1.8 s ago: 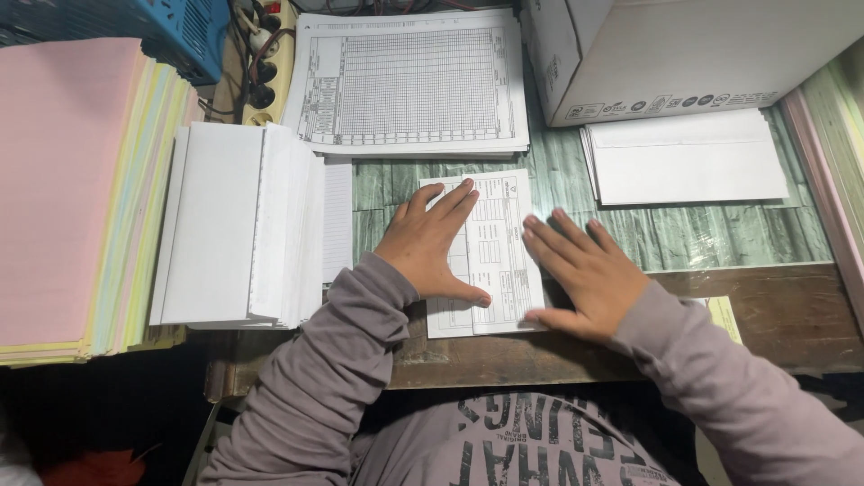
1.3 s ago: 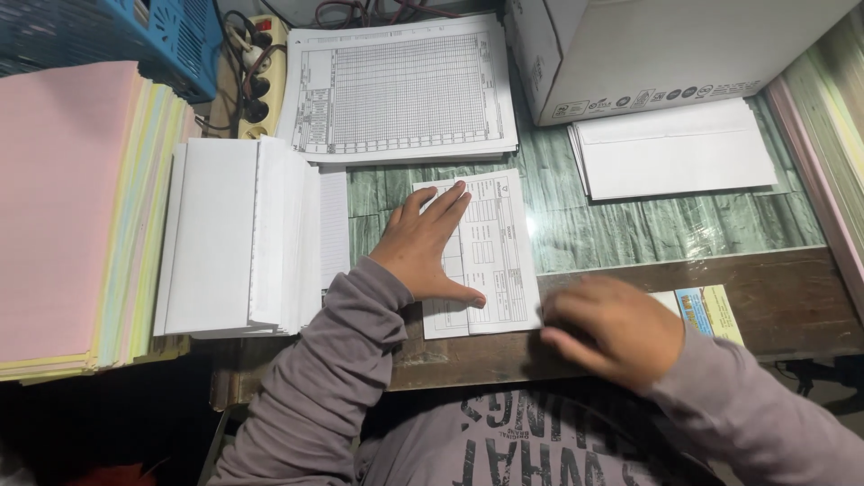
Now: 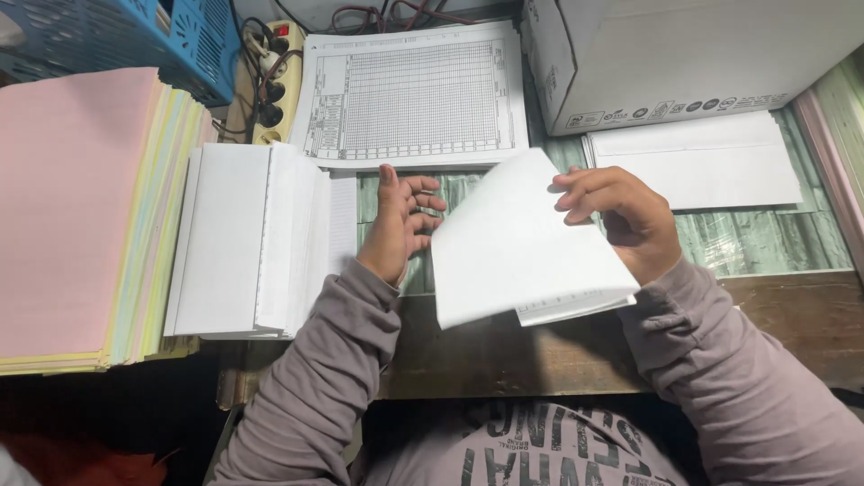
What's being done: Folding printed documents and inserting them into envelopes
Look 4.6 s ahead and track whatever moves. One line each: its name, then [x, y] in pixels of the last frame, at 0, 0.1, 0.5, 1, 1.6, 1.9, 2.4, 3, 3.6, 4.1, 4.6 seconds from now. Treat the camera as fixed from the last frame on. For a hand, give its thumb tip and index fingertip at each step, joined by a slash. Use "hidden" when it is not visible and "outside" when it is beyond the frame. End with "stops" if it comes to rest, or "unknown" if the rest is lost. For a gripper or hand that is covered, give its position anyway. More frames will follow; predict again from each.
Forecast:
folded printed form: [529, 243] [515, 246] [480, 261] [487, 259] [502, 257] [500, 258] [499, 258] [497, 259] [496, 270] [493, 274] [501, 268]
left hand: [376, 171]/[437, 186] [394, 168]/[430, 184] [457, 242]/[414, 157] [445, 201]/[447, 196] [498, 277]/[498, 238] [495, 284]/[496, 232] [498, 293]/[499, 227] [500, 307]/[494, 217] [500, 306]/[483, 241] [509, 324]/[478, 223] [488, 423]/[501, 376]
right hand: [556, 228]/[570, 220] [555, 247]/[565, 231] [538, 258]/[516, 241] [514, 279]/[508, 236] [524, 271]/[512, 234] [525, 261]/[515, 206] [521, 265]/[513, 207] [519, 264]/[513, 213] [490, 231]/[461, 197] [494, 233]/[462, 180] [497, 236]/[462, 189]

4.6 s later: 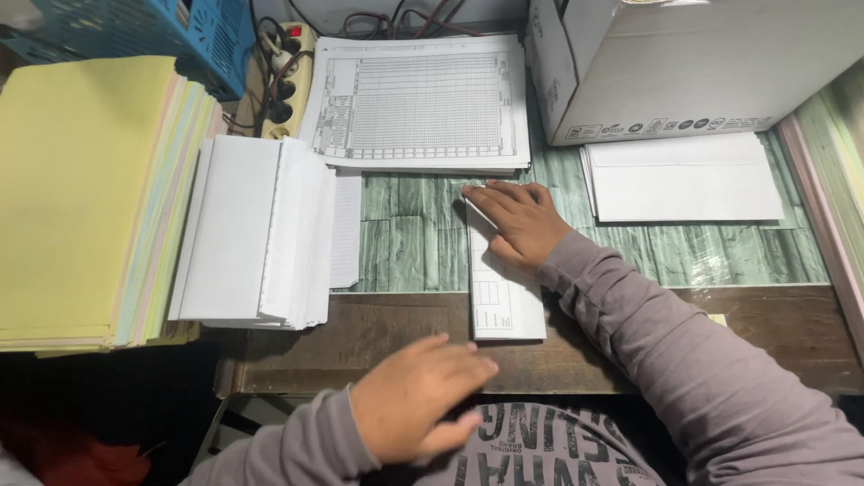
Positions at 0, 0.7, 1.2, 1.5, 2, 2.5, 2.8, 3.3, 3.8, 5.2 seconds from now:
folded printed form: [505, 263] [497, 253] [496, 249] [512, 330] stops
white envelope: [683, 178] [679, 171] [632, 164] [526, 223] [524, 212] [537, 217] [531, 210] [509, 200] [512, 209] [516, 221]
left hand: [486, 414]/[499, 371] [489, 243]/[506, 242] [514, 249]/[527, 232] [531, 301]/[548, 266] [531, 203]/[514, 243] [528, 246]/[528, 225] [508, 215]/[506, 206] [487, 204]/[469, 153] [525, 225]/[443, 133] [538, 247]/[463, 137]
right hand: [497, 239]/[465, 192] [642, 233]/[647, 162] [662, 185]/[656, 168] [538, 254]/[529, 238] [539, 222]/[563, 146] [549, 219]/[542, 193] [599, 201]/[585, 187] [542, 226]/[538, 206] [530, 221]/[533, 198] [526, 248]/[523, 225]

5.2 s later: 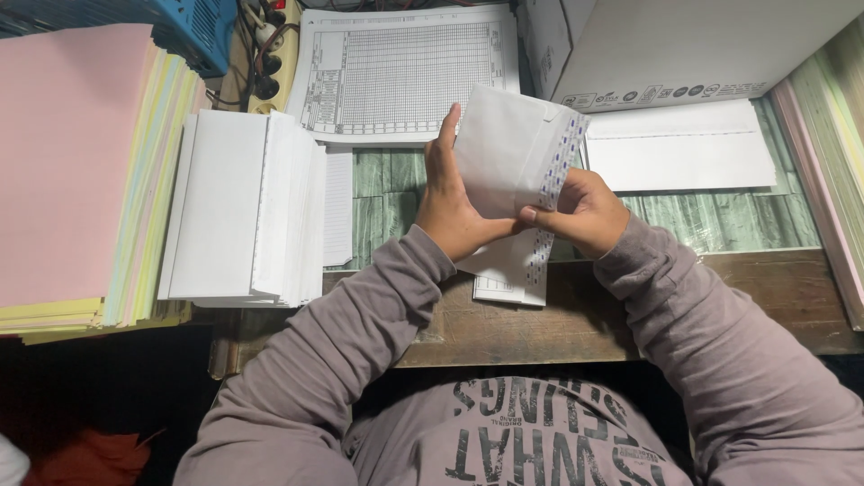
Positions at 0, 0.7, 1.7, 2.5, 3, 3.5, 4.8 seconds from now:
folded printed form: [506, 290] [506, 290] [532, 251] [600, 124] [565, 135] [537, 151] [536, 150]
white envelope: [508, 186] [502, 180] [454, 150] [462, 155] stops
left hand: [531, 216]/[452, 103] [490, 190]/[450, 102] [461, 158]/[397, 102] [481, 170]/[404, 106] [481, 169]/[404, 99] [485, 170]/[401, 96] [504, 180]/[403, 98]
right hand: [518, 217]/[516, 194] [532, 191]/[528, 172] [552, 224]/[550, 210] [642, 178]/[567, 104] [546, 180]/[551, 146] [521, 188]/[524, 164] [537, 170]/[552, 158]

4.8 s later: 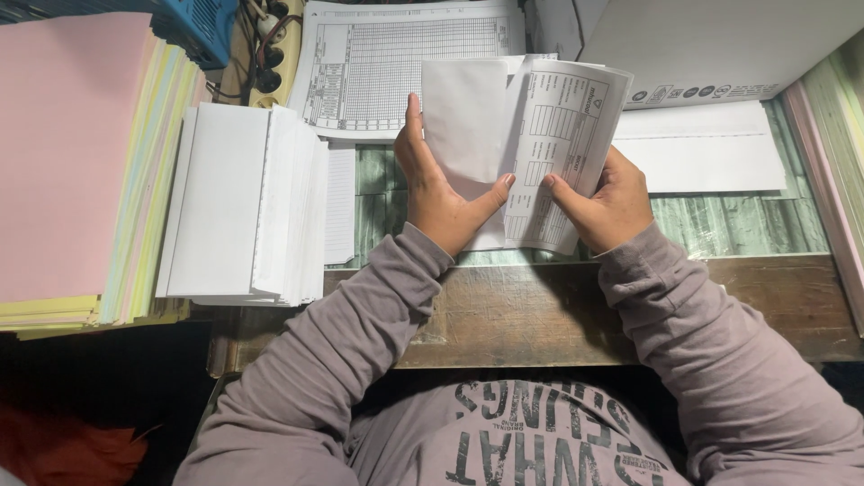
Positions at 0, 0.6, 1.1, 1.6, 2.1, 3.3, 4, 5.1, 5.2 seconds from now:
white envelope: [474, 153] [489, 152] [507, 165] [516, 170] [517, 171] [473, 129] [244, 189] [251, 190] [254, 188]
left hand: [512, 180]/[411, 94] [527, 190]/[420, 98] [490, 174]/[459, 117] [497, 177]/[469, 115] [514, 183]/[476, 115] [478, 217]/[444, 113] [298, 228]/[226, 163] [303, 236]/[187, 155] [303, 235]/[194, 155]
right hand: [546, 171]/[561, 158] [549, 180]/[559, 150] [544, 172]/[549, 150] [555, 175]/[544, 143] [559, 166]/[553, 145] [546, 225]/[505, 167] [522, 226]/[484, 192] [512, 239]/[481, 207] [510, 241]/[480, 208]

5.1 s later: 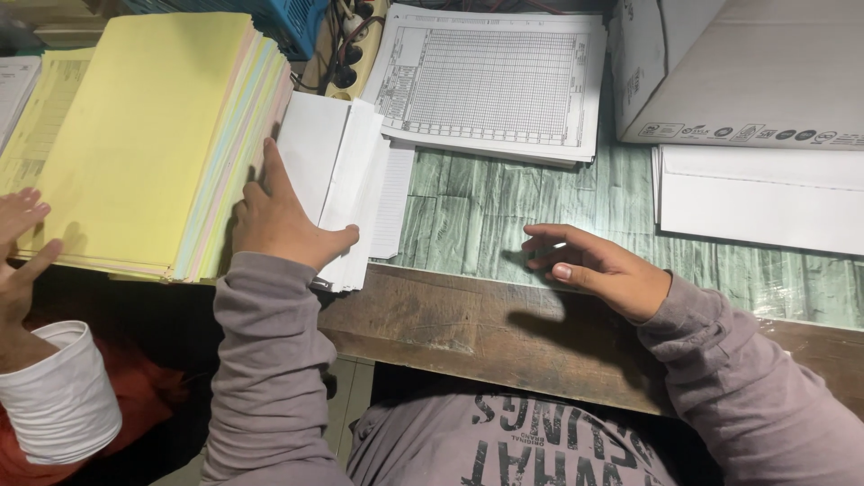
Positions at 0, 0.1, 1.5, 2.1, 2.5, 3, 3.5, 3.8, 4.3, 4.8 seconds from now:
white envelope: [313, 182] [317, 181] [349, 207] [346, 194] [323, 190] [322, 194] [322, 199] stops
left hand: [353, 231]/[264, 143] [354, 231]/[270, 144] [390, 171]/[315, 54] [398, 157]/[313, 50] [364, 199]/[361, 142] [381, 212]/[349, 147] [383, 221]/[351, 149] [387, 227]/[355, 158] [382, 219]/[354, 158] [360, 200]/[343, 149]
right hand: [556, 267]/[529, 228] [554, 268]/[528, 229] [556, 282]/[527, 239] [549, 289]/[525, 245] [545, 284]/[527, 242] stops

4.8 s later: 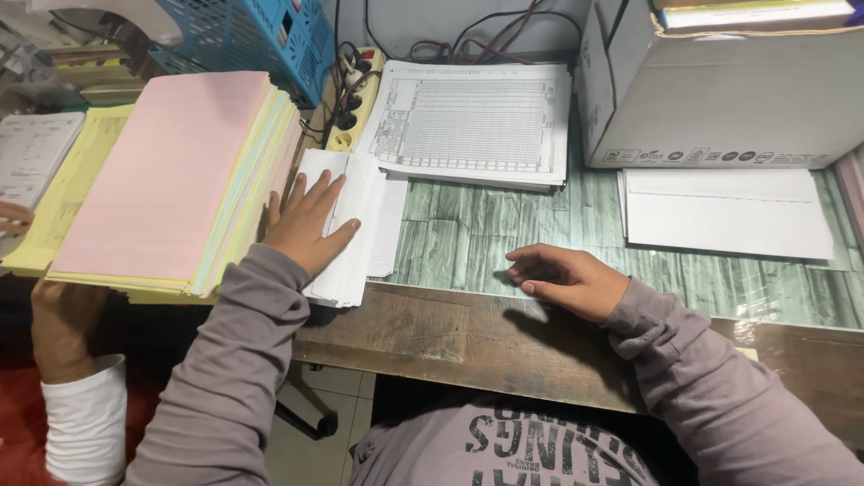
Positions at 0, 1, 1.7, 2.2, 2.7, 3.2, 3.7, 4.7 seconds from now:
printed sheet with grid table: [468, 120] [464, 118] [461, 121] [485, 131] [557, 173] [482, 267] [523, 243] [519, 288]
left hand: [357, 223]/[342, 181] [477, 183]/[485, 169] [475, 179]/[476, 171] [476, 166]/[480, 158] [456, 182]/[456, 171] [392, 217]/[378, 192] [390, 251]/[369, 239] [523, 355]/[523, 291]
right hand: [522, 286]/[505, 257] [541, 261]/[526, 239] [542, 262]/[528, 239] [545, 260]/[532, 238] [564, 237]/[567, 193] [575, 225]/[588, 201] [612, 229]/[616, 193] [650, 252]/[670, 195]

